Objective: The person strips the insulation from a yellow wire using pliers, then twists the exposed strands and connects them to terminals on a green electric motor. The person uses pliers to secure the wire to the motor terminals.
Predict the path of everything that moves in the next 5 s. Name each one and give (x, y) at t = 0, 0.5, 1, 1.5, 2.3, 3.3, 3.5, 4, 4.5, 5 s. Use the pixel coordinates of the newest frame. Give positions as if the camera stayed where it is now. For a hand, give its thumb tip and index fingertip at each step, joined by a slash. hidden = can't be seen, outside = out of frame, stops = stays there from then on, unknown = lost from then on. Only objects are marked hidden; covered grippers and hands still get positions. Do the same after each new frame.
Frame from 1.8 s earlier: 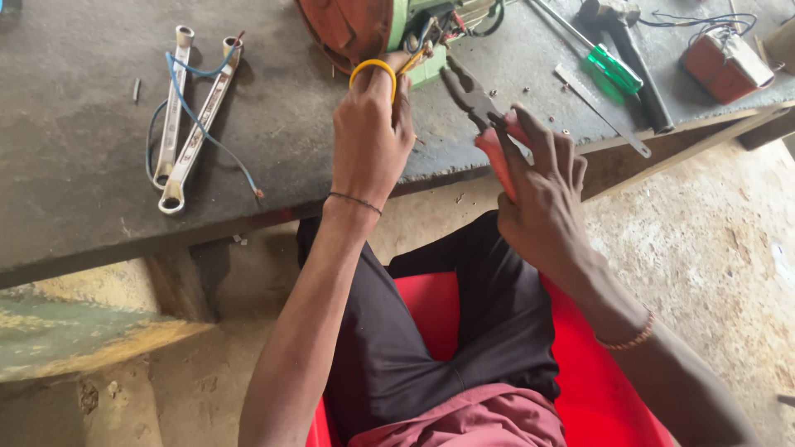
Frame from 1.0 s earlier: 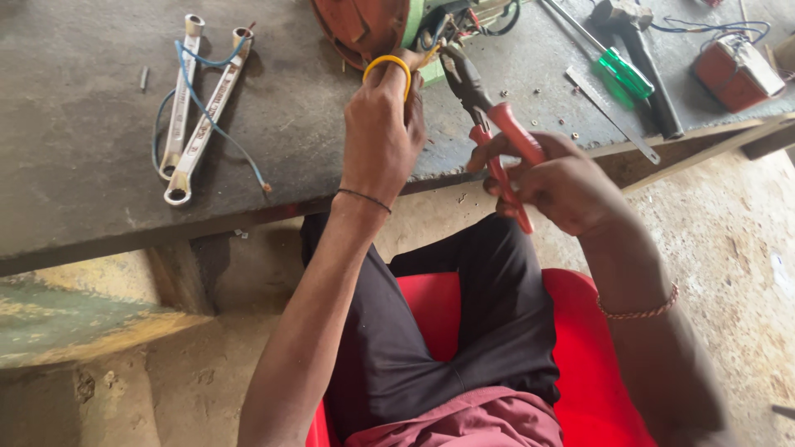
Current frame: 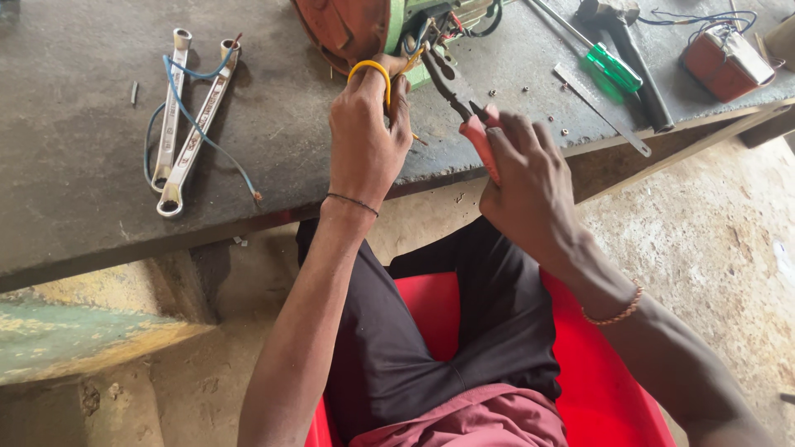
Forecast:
red-handled pliers: (476, 119) (473, 127) (484, 116) (474, 119) (485, 142) (477, 119) (475, 118) (477, 116) (493, 128) (495, 110)
left hand: (401, 80)/(400, 69) (402, 80)/(401, 69) (401, 80)/(401, 70) (403, 79)/(403, 64) (400, 88)/(397, 77) (404, 93)/(403, 86) stops
right hand: (504, 180)/(479, 129) (514, 198)/(473, 146) (506, 181)/(482, 114) (503, 178)/(472, 166) (499, 217)/(470, 160) (503, 183)/(492, 134) (507, 181)/(493, 161) (525, 182)/(494, 160) (511, 207)/(482, 143) (521, 172)/(500, 110)

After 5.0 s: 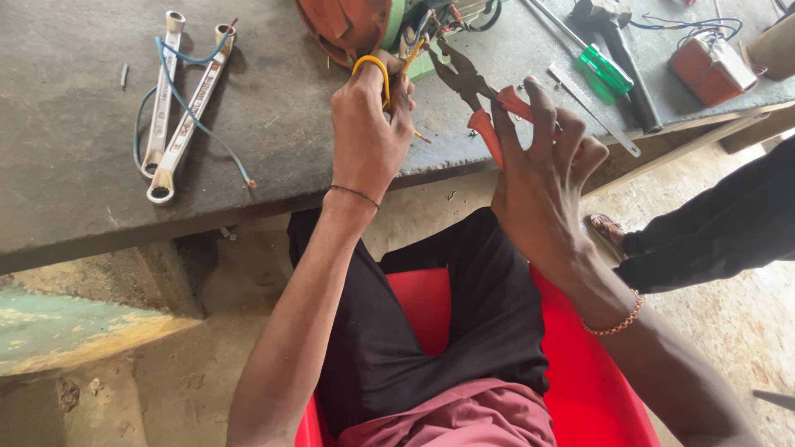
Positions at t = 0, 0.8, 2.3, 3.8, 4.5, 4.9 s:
red-handled pliers: (491, 107) (479, 112) (477, 112) (521, 125) (480, 114) (474, 117)
yellow wire: (385, 73) (387, 73) (387, 73) (357, 80) (373, 84) (373, 83)
left hand: (402, 81)/(401, 80) (406, 78)/(399, 74) (405, 81)/(402, 76) (381, 64)/(400, 64) (400, 77)/(404, 77) (400, 77)/(404, 76)
right hand: (515, 170)/(496, 107) (504, 175)/(490, 126) (504, 178)/(486, 121) (523, 197)/(498, 141) (507, 174)/(487, 114) (496, 181)/(482, 130)

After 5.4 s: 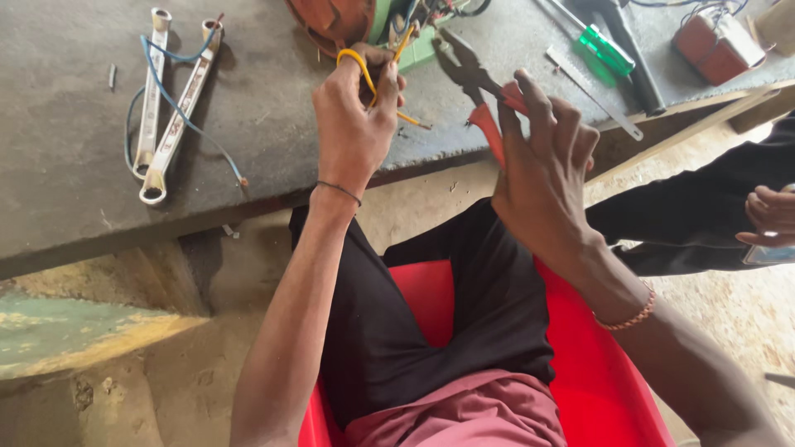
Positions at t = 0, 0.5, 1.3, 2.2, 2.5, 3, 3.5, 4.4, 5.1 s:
red-handled pliers: (493, 103) (480, 101) (466, 104) (498, 87) (487, 90) (498, 92) (507, 68) (514, 72) (514, 65)
yellow wire: (365, 72) (365, 70) (368, 67) (367, 76) (364, 78) (370, 72) (377, 67) (378, 65) (383, 63)
right hand: (514, 173)/(501, 101) (503, 169)/(496, 101) (494, 166)/(481, 161) (531, 146)/(493, 93) (527, 143)/(478, 100) (534, 158)/(498, 118) (550, 133)/(501, 92) (574, 130)/(511, 102) (572, 123)/(540, 116)

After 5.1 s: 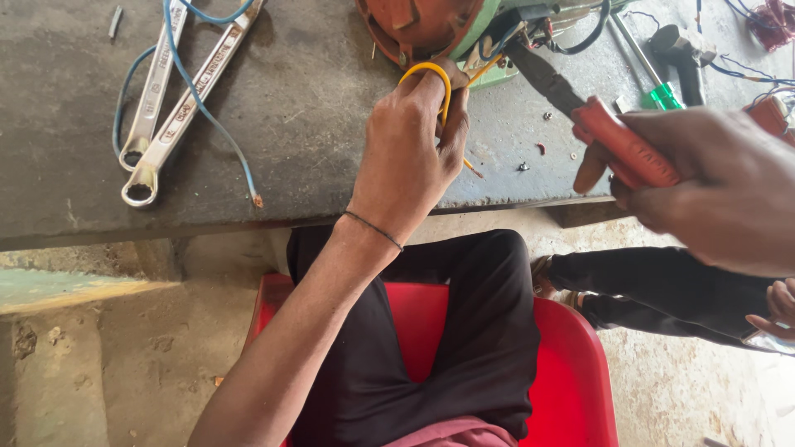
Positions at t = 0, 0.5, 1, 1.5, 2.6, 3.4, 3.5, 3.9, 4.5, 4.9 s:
red-handled pliers: (588, 117) (558, 139) (552, 144) (558, 137) (568, 104) (533, 154) (530, 159) (531, 156) (552, 131) (544, 153)
yellow wire: (446, 82) (441, 86) (432, 95) (432, 97) (423, 92) (412, 97) stops
right hand: (636, 202)/(598, 180) (588, 201)/(562, 150) (584, 220)/(539, 153) (586, 210)/(544, 146) (588, 157)/(566, 100) (560, 213)/(535, 191) (548, 234)/(536, 217) (554, 237)/(537, 198) (574, 190)/(544, 141) (567, 224)/(555, 206)

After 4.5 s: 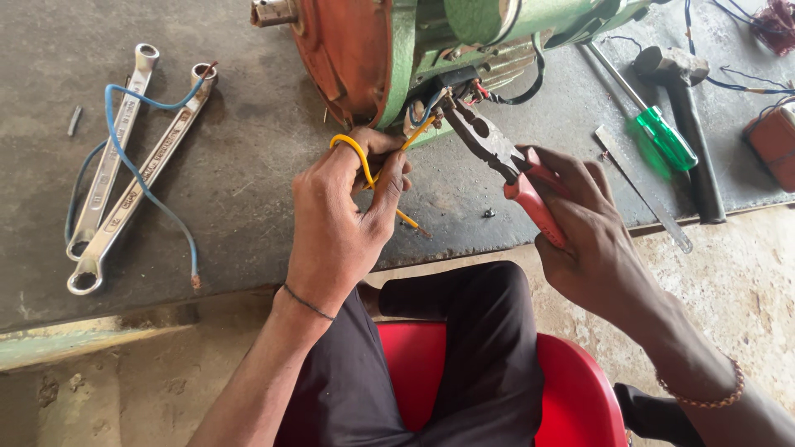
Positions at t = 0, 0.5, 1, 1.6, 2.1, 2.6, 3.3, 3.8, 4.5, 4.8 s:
red-handled pliers: (519, 174) (514, 195) (517, 170) (505, 144) (486, 145) (472, 158) (469, 169) (475, 164) (518, 165) (493, 138)
yellow wire: (363, 158) (364, 155) (363, 156) (356, 175) (346, 195) (342, 199) (347, 195) (345, 195) (339, 125) (332, 128)
left hand: (403, 160)/(399, 157) (405, 159)/(398, 158) (404, 160)/(396, 161) (395, 165)/(395, 161) (387, 179)/(385, 169) (385, 186)/(381, 176) (390, 182)/(389, 172) (388, 184)/(387, 173) (408, 117)/(365, 142) (401, 113)/(362, 139)
right hand: (550, 232)/(510, 185) (545, 268)/(530, 251) (543, 205)/(514, 171) (531, 173)/(506, 145) (510, 141)/(488, 130) (477, 161)/(482, 128) (486, 179)/(489, 157) (483, 172)/(503, 143) (531, 198)/(516, 163) (516, 164)/(495, 129)

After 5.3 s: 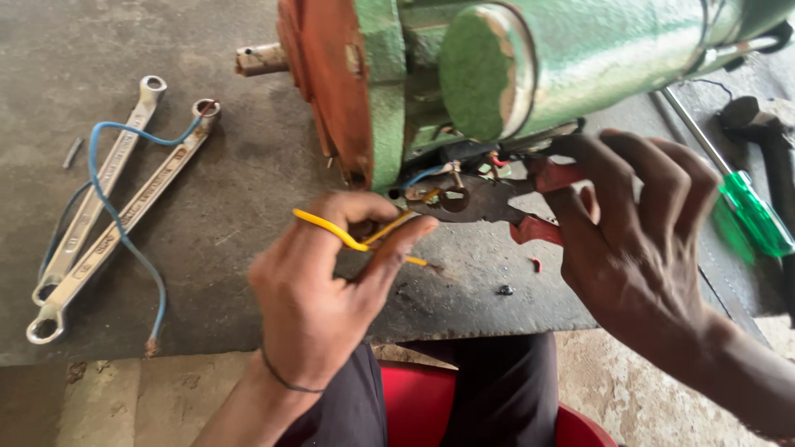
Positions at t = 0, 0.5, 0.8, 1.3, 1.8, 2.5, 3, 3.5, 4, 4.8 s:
red-handled pliers: (529, 202) (544, 199) (550, 209) (568, 230) (558, 248) (591, 220) (618, 181) (627, 196) (636, 163) (639, 213)
yellow wire: (340, 232) (354, 220) (362, 218) (375, 204) (379, 197) (379, 195) (382, 191) (387, 191) stops
left hand: (423, 227)/(382, 215) (434, 215)/(390, 215) (434, 220)/(389, 218) (439, 212)/(397, 213) (443, 208)/(399, 210) (443, 207)/(401, 210) (443, 207)/(399, 210) (445, 207)/(403, 210) (451, 205)/(405, 206) (450, 207)/(408, 205)
right hand: (567, 199)/(551, 179) (546, 230)/(570, 205) (573, 245)/(562, 218) (603, 290)/(596, 220) (602, 324)/(581, 310) (615, 265)/(601, 215) (676, 205)/(673, 157) (711, 208)/(695, 174) (703, 159)/(690, 88) (732, 291)/(684, 252)

